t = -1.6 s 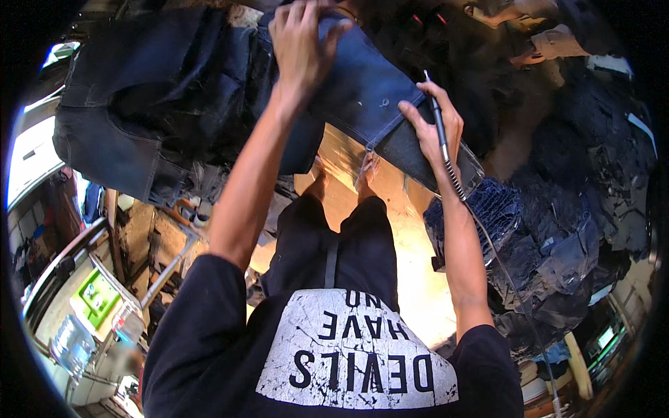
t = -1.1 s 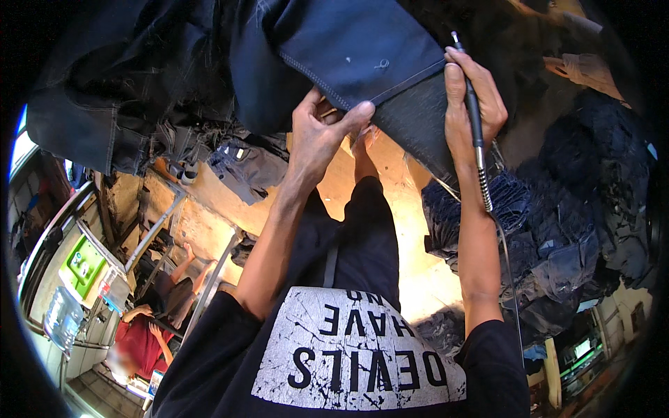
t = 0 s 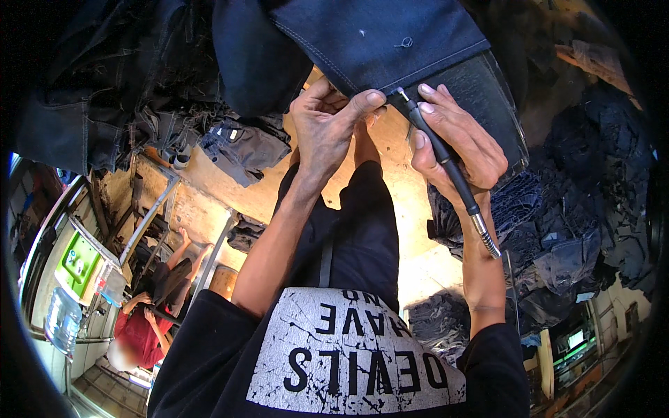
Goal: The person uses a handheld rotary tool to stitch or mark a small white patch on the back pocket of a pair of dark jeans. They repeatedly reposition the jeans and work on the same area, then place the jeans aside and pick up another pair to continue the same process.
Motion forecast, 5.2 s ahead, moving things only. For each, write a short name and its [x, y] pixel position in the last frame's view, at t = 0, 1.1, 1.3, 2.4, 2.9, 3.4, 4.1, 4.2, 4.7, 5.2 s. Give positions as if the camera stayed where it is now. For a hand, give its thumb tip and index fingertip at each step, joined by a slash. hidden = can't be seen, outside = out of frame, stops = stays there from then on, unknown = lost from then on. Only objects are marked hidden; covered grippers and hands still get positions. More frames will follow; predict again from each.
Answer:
black pen-style rotary tool: [439, 152] [455, 148] [467, 149] [467, 151] [471, 145] [476, 141] [480, 134] [482, 135] [547, 144] [538, 191]
dark blue denim shorts: [350, 44] [351, 45] [354, 43] [358, 47] [359, 46] [362, 46] [363, 42] [362, 40] outside [418, 53]
left hand: [378, 97]/[368, 86] [374, 98]/[365, 88] [372, 96]/[365, 88] [371, 88]/[366, 87] [361, 97]/[366, 86] [365, 100]/[369, 88] [362, 100]/[371, 90] [365, 100]/[369, 94] [317, 139]/[304, 95] [329, 16]/outside
right hand: [418, 128]/[421, 104] [435, 124]/[441, 97] [448, 122]/[454, 95] [447, 124]/[450, 99] [450, 123]/[457, 97] [458, 118]/[464, 93] [468, 113]/[475, 88] [469, 114]/[476, 91] [530, 81]/[542, 73] [520, 148]/[535, 149]

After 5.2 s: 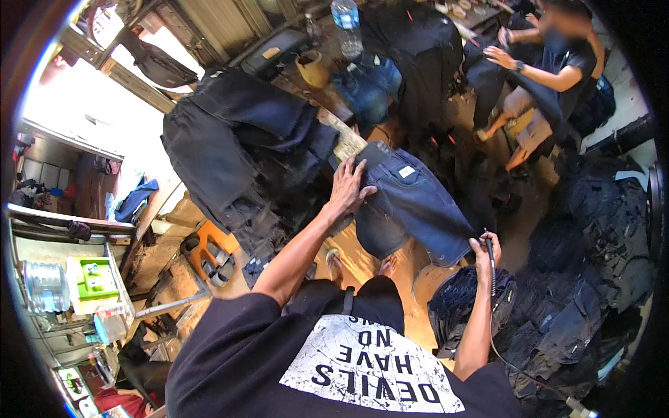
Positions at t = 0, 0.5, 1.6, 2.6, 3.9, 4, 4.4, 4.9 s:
black pen-style rotary tool: [490, 259] [541, 231] [392, 203] [390, 202] [390, 194] stops
dark blue denim shorts: [408, 204] [472, 237] [388, 175] [388, 178] [382, 173] [381, 173] [379, 172] [385, 174]
left hand: [373, 186]/[364, 161] [438, 204]/[423, 196] [371, 196]/[354, 175] [371, 198]/[350, 176] stops
right hand: [470, 240]/[479, 237] [532, 211]/[539, 212] [379, 195]/[379, 186] [379, 197]/[377, 187] [380, 191]/[383, 180] [379, 190]/[383, 180] [378, 190]/[382, 177] [386, 190]/[386, 180]

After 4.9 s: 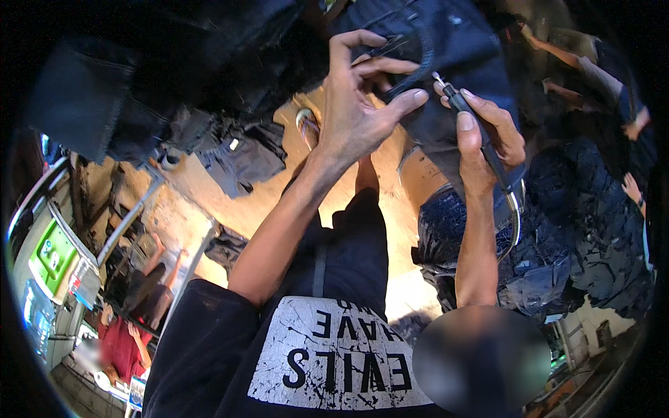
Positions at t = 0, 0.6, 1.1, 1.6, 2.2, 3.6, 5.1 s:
black pen-style rotary tool: [478, 131] [507, 187] [489, 201] [479, 204] [485, 203] [490, 202] [492, 203]
dark blue denim shorts: [455, 63] [438, 54] [438, 83] [446, 100] [444, 102] [432, 100] [427, 102]
left hand: [416, 100]/[374, 42] [478, 145]/[411, 95] [447, 157]/[427, 146] [446, 159]/[430, 152] [441, 158]/[427, 153] [410, 145]/[416, 145] [411, 139]/[413, 138]
right hand: [464, 113]/[471, 93] [505, 164]/[507, 151] [477, 181]/[485, 168] [465, 186]/[473, 171] [471, 182]/[480, 168] [475, 185]/[483, 171] [477, 186]/[484, 171]

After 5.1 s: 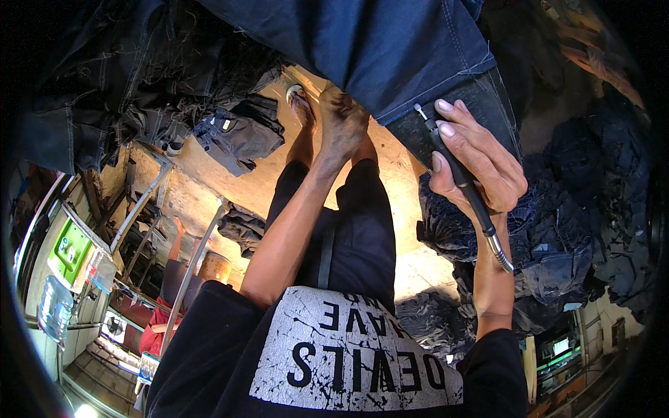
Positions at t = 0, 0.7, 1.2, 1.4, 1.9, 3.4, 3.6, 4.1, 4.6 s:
black pen-style rotary tool: [459, 172] [467, 169] [472, 163] [477, 162] [458, 177] [490, 305] [470, 341] [328, 268] [338, 295]
dark blue denim shorts: [382, 50] [382, 50] [386, 51] [384, 50] [386, 39] [504, 270] [480, 300] [223, 206] [188, 194]
left hand: [367, 97]/[369, 95] [378, 88]/[374, 93] [385, 90]/[372, 78] [388, 88]/[376, 70] [386, 88]/[387, 78] [489, 171]/[505, 146] [459, 214]/[482, 202] [246, 204]/[245, 195] [194, 203]/[191, 195]
right hand: [435, 148]/[440, 124] [446, 143]/[455, 119] [454, 139]/[465, 114] [457, 137]/[470, 113] [434, 152]/[438, 128] [506, 293]/[510, 296] [485, 326]/[489, 329] [315, 247]/[317, 243] [322, 269]/[327, 265]

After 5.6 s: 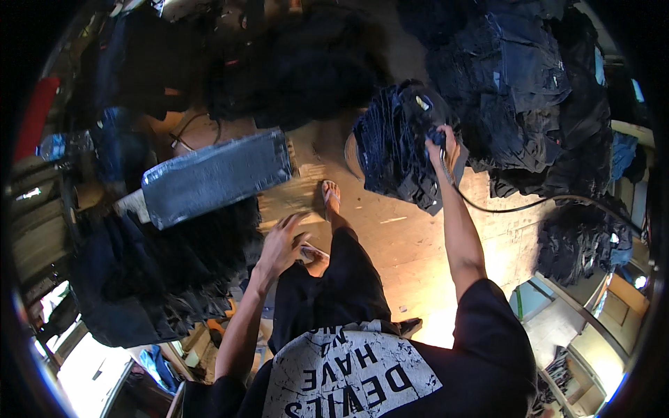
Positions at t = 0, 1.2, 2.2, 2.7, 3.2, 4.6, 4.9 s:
black pen-style rotary tool: [443, 152] [211, 171] [203, 196] [201, 196] [200, 194] [199, 190] [200, 187]
dark denim shorts with white label: [418, 141] [251, 158] [258, 147] [258, 146] [258, 142] [261, 156] [260, 158]
left hand: [308, 236]/[306, 216] [178, 205]/[165, 191] [188, 200]/[168, 190] stops
right hand: [429, 139]/[440, 130] [193, 176]/[193, 162] [198, 200]/[186, 193] [197, 200]/[185, 193] [198, 199]/[184, 192] [196, 193]/[185, 183] [196, 191]/[186, 180]

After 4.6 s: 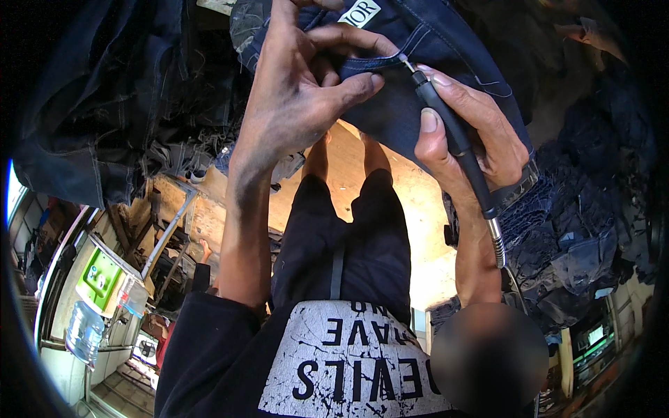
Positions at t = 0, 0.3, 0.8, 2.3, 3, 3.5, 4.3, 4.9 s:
black pen-style rotary tool: [455, 134] [459, 131] [467, 128] [466, 135] [509, 109] [505, 185] [442, 187] [449, 188]
dark denim shorts with white label: [423, 73] [423, 71] [420, 72] [423, 78] [334, 28] [347, 55] [354, 76] [353, 77]
left hand: [386, 77]/[338, 6] [389, 79]/[337, 9] [375, 81]/[347, 5] [390, 83]/[350, 12] [376, 91]/[346, 79] [390, 124]/[375, 113] [385, 125]/[381, 120] [380, 126]/[379, 115]
right hand: [425, 111]/[438, 75] [430, 109]/[445, 73] [438, 101]/[452, 68] [450, 117]/[458, 84] [472, 58]/[492, 48] [474, 127]/[478, 106] [419, 162]/[420, 141] [426, 161]/[430, 138]

